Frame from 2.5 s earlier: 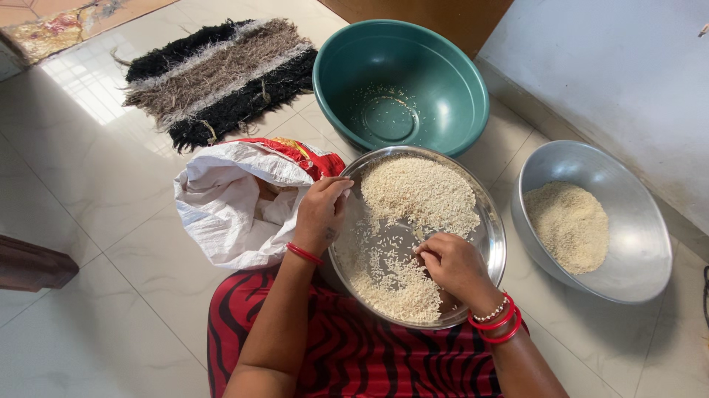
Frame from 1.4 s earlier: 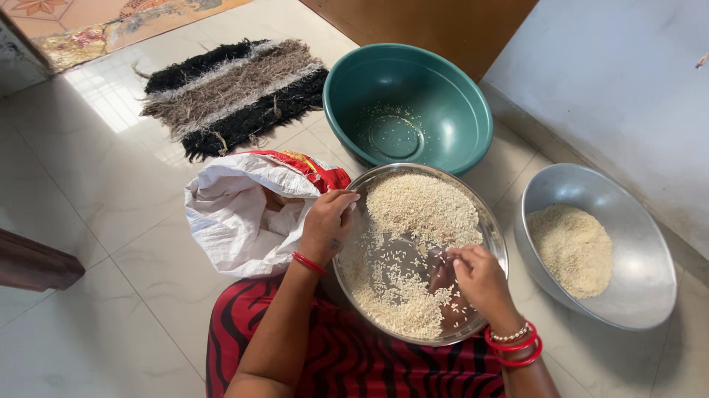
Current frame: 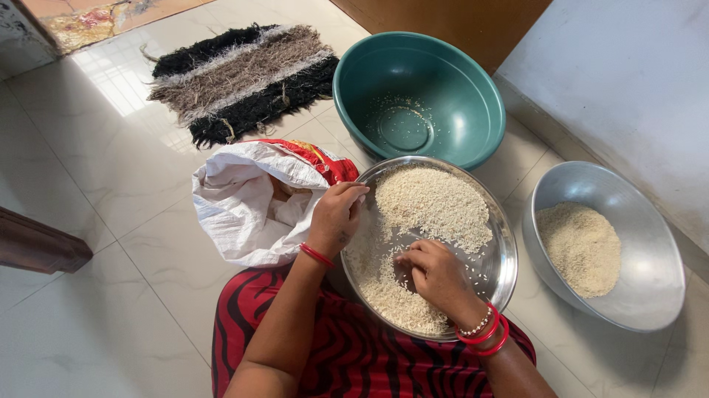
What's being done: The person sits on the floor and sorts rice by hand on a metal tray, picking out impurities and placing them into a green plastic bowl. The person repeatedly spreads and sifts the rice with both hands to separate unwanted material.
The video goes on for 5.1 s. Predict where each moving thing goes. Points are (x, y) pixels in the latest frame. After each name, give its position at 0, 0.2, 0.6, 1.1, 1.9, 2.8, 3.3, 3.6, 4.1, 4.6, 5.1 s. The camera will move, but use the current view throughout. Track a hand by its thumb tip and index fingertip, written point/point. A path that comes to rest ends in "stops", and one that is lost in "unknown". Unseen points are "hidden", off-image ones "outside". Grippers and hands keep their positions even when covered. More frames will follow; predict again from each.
left hand: (358, 200)/(365, 188) (358, 199)/(365, 188) (359, 199)/(366, 189) (361, 198)/(366, 189) (355, 183)/(359, 173) (356, 188)/(359, 177) (361, 192)/(364, 184) stops
right hand: (417, 265)/(400, 260) (413, 267)/(399, 262) (410, 259)/(409, 260) (406, 253)/(413, 258) (388, 286)/(369, 276) (385, 294)/(370, 286) (405, 247)/(400, 246) (442, 233)/(433, 228) (441, 235)/(437, 228) (430, 245)/(432, 245) (471, 190)/(487, 185)

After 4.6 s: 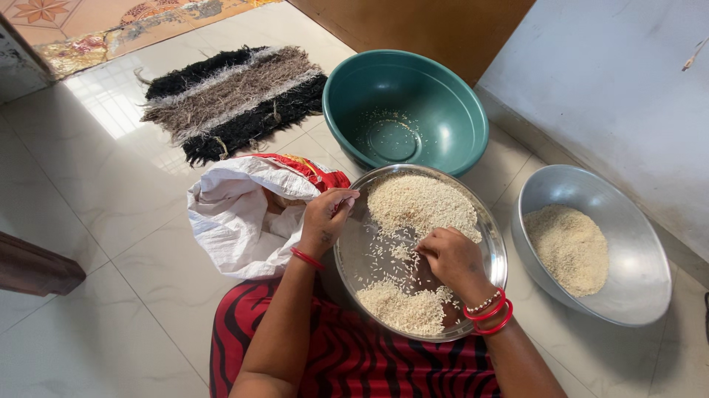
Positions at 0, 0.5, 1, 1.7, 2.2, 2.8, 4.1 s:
right hand: (420, 251)/(421, 251) (455, 196)/(470, 191) (408, 245)/(410, 246) (438, 192)/(438, 197) (420, 264)/(408, 261) (435, 262)/(425, 255) (448, 253)/(428, 240)

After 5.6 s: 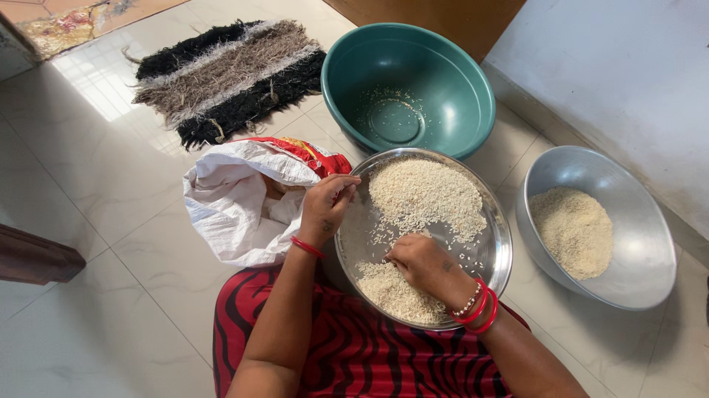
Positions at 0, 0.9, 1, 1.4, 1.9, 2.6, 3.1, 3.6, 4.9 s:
left hand: (351, 188)/(356, 179) (352, 187)/(356, 180) (353, 187)/(357, 179) (352, 188)/(355, 180) (352, 188)/(356, 180) (354, 189)/(357, 181) (408, 302)/(422, 297) (389, 396)/outside outside
right hand: (389, 261)/(392, 261) (444, 164)/(440, 159) (420, 203)/(419, 201) (433, 266)/(431, 266) (427, 260)/(430, 264) (433, 260)/(438, 263) (451, 224)/(452, 207) (440, 250)/(439, 249) (471, 204)/(469, 202)

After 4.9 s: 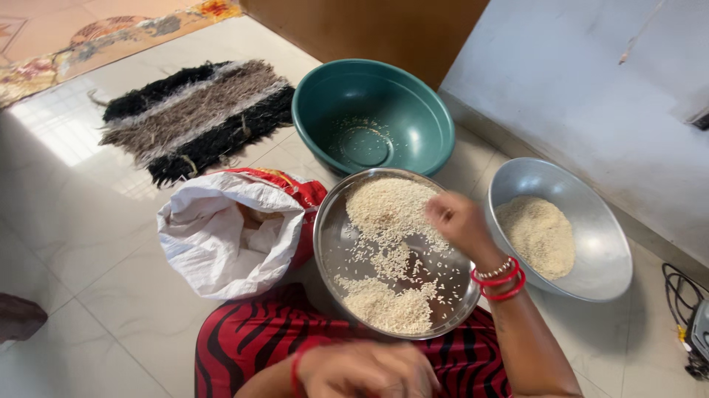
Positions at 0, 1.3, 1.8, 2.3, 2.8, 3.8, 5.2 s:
left hand: outside (330, 209)/(328, 205) stops
right hand: (437, 210)/(435, 210) (429, 223)/(422, 218) (414, 251)/(404, 251) (411, 248)/(403, 250) (398, 246)/(402, 246) (406, 247)/(405, 248) (411, 258)/(404, 259)

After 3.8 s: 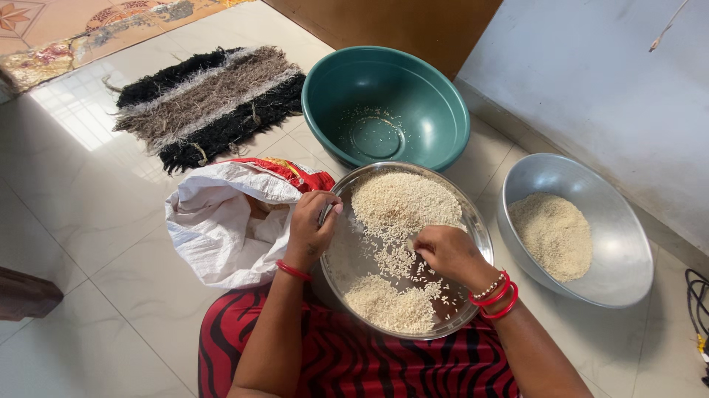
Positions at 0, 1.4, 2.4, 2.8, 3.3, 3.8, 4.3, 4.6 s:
right hand: (417, 247)/(416, 248) (422, 258)/(415, 260) (456, 257)/(446, 251) (440, 265)/(433, 262) (457, 259)/(447, 256) (440, 274)/(425, 262) (417, 268)/(402, 257) (410, 258)/(389, 248)

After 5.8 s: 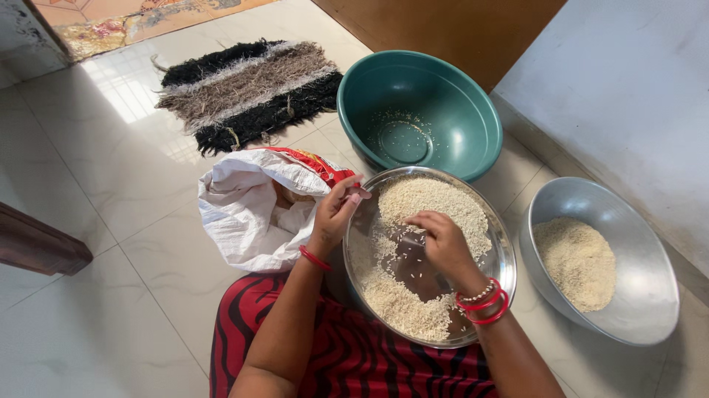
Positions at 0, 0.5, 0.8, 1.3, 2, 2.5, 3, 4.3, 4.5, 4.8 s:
right hand: (430, 237)/(406, 225) (458, 248)/(437, 237) (462, 250)/(450, 241) (450, 266)/(452, 266) (492, 186)/(494, 170) (439, 279)/(434, 276) (443, 272)/(435, 275) (485, 215)/(480, 207) (433, 258)/(433, 250) (420, 287)/(418, 289)

